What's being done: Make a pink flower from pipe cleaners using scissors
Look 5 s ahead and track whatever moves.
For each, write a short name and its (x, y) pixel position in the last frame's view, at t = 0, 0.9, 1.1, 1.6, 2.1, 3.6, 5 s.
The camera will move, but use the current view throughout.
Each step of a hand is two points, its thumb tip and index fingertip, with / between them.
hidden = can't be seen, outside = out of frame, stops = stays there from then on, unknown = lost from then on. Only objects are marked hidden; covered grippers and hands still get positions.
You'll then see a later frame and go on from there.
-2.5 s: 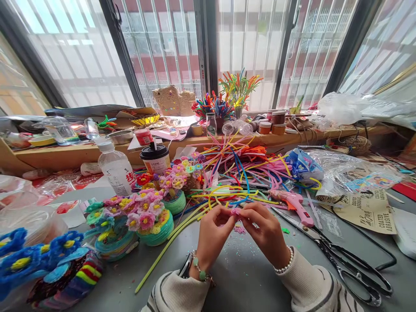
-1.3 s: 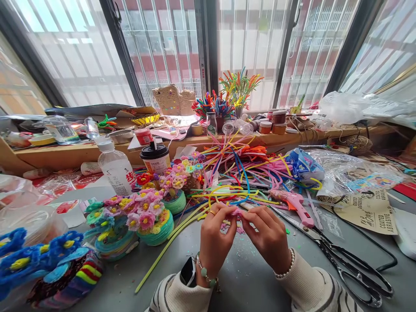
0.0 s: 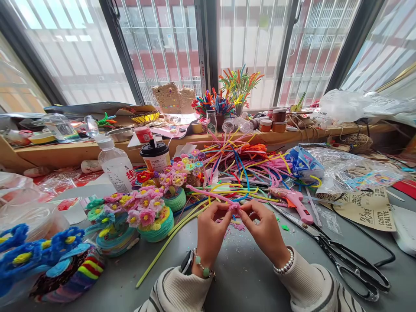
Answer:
pink pipe cleaner flower: (229, 204) (228, 204) (227, 204) (242, 213) (242, 211) (241, 208) (243, 212)
left hand: (235, 211)/(234, 209) (237, 211)/(236, 212) (237, 211)/(235, 211) (247, 219)/(248, 212) (247, 222)/(240, 213) (236, 210)/(232, 203) (233, 212)/(234, 220)
right hand: (239, 210)/(238, 215) (241, 213)/(238, 216) (241, 213)/(236, 214) (244, 206)/(240, 212) (246, 203)/(247, 204) (241, 209)/(240, 210) (239, 211)/(240, 216)

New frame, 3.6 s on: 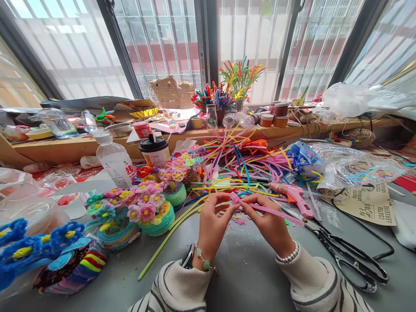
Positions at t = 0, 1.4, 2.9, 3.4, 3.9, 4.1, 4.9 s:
pink pipe cleaner flower: (242, 203) (244, 207) (227, 196) (236, 206) (239, 205) (239, 204) (237, 203)
left hand: (237, 205)/(232, 198) (233, 207)/(235, 214) (227, 198)/(232, 196) (242, 208)/(246, 210) (245, 210)/(247, 213) (244, 211)/(246, 206) (244, 206)/(246, 211)

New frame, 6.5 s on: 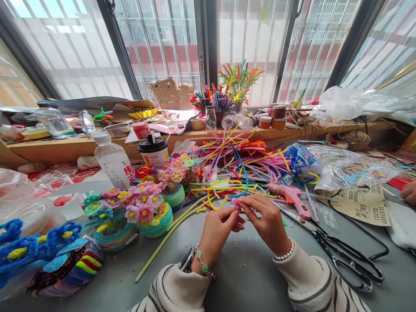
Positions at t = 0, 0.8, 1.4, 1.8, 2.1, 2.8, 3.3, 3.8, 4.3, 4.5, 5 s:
pink pipe cleaner flower: (236, 205) (237, 217) (234, 213) (235, 209) (234, 207) (235, 208) (232, 206) (229, 205) (227, 207) (219, 205) (223, 212)
left hand: (242, 211)/(246, 217) (238, 207)/(242, 209) (239, 208)/(237, 216) (240, 211)/(240, 220) (236, 213)/(238, 217) (233, 215)/(234, 218) (232, 215)/(234, 218) (232, 205)/(232, 205) (226, 203)/(227, 203) (220, 199)/(220, 198) (225, 200)/(227, 197)
right hand: (243, 206)/(237, 203) (247, 203)/(238, 199) (244, 205)/(238, 198) (244, 207)/(238, 206) (242, 207)/(237, 207) (238, 209)/(236, 209) (238, 209)/(235, 209) (235, 210)/(233, 211) (228, 218)/(228, 231) (225, 223)/(226, 231) (230, 231)/(234, 236)

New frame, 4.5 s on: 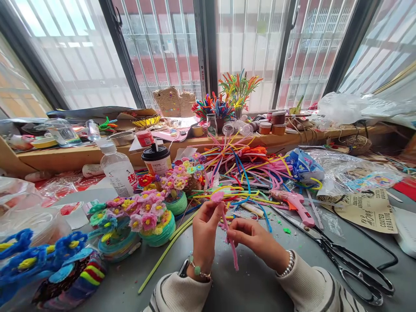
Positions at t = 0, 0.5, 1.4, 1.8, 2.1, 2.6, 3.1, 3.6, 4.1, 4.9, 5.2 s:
pink pipe cleaner flower: (222, 213) (226, 220) (218, 238) (217, 238) (218, 231) (216, 233) (217, 234) (217, 236) (226, 223) (220, 232) (220, 229)
left hand: (223, 206)/(223, 206) (228, 208)/(229, 204) (226, 205)/(220, 223) (226, 208)/(216, 224) (226, 205)/(220, 218) (216, 201)/(213, 210) (219, 201)/(215, 205) (222, 202)/(216, 207) (231, 207)/(235, 207) (230, 205)/(225, 226) (226, 202)/(225, 223)
right hand: (228, 232)/(230, 240) (233, 240)/(238, 246) (220, 253)/(229, 261) (221, 256)/(231, 263) (222, 245)/(235, 259) (222, 247)/(234, 263) (221, 250)/(228, 265) (221, 253)/(227, 272) (227, 232)/(228, 255) (224, 248)/(231, 269) (225, 239)/(230, 260)

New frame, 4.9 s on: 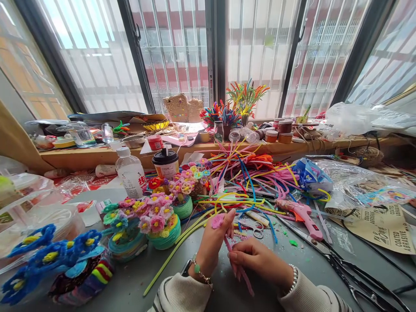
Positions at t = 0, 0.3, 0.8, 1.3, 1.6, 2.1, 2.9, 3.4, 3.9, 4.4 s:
pink pipe cleaner flower: (226, 238) (226, 235) (228, 210) (228, 209) (228, 208) (232, 201) (220, 205) (218, 203) stops
small metal scissors: (250, 229) (250, 229) (250, 229) (250, 229) (250, 229) (255, 227) (238, 246) (233, 256) (232, 246) (232, 243)
left hand: (236, 211)/(230, 232) (232, 208)/(230, 230) (235, 213)/(236, 215) (239, 216)/(240, 215) (236, 215)/(236, 218) (231, 212)/(235, 215) (218, 205)/(221, 206) (219, 206)/(220, 206) (214, 203)/(216, 203) (224, 209)/(220, 205)
right hand: (229, 255)/(235, 277) (230, 245)/(234, 267) (238, 229)/(236, 246) (244, 222)/(244, 236) (258, 225)/(261, 228) (262, 232)/(260, 232) (246, 263)/(229, 270) (237, 284)/(241, 280) (229, 260)/(248, 264) (238, 257)/(244, 275)

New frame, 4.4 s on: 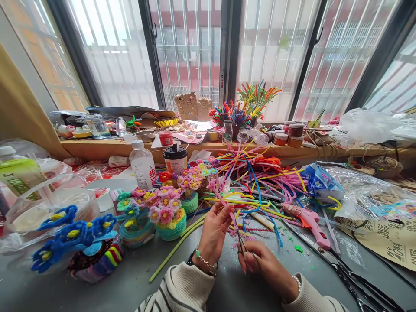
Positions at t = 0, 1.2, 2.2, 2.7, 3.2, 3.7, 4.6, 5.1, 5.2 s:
pink pipe cleaner flower: (222, 201) (222, 197) (220, 199) (227, 198) (229, 198) (225, 201) (268, 230) (250, 196) (247, 194)
small metal scissors: (240, 239) (237, 243) (238, 241) (237, 243) (237, 243) (238, 240) (244, 230) stops
left hand: (232, 207)/(227, 203) (228, 205)/(225, 203) (225, 205)/(223, 203) (233, 208)/(234, 205) (234, 208)/(236, 207) (231, 207)/(230, 205) (236, 209)/(237, 203) (245, 216)/(243, 222) (246, 216)/(243, 223)
right hand: (244, 254)/(248, 273) (238, 257)/(244, 272) (234, 249)/(248, 264) (239, 260)/(244, 267) (239, 257)/(244, 269) (236, 249)/(242, 266) (239, 237)/(248, 253) (241, 233)/(247, 250) (242, 234)/(248, 250)

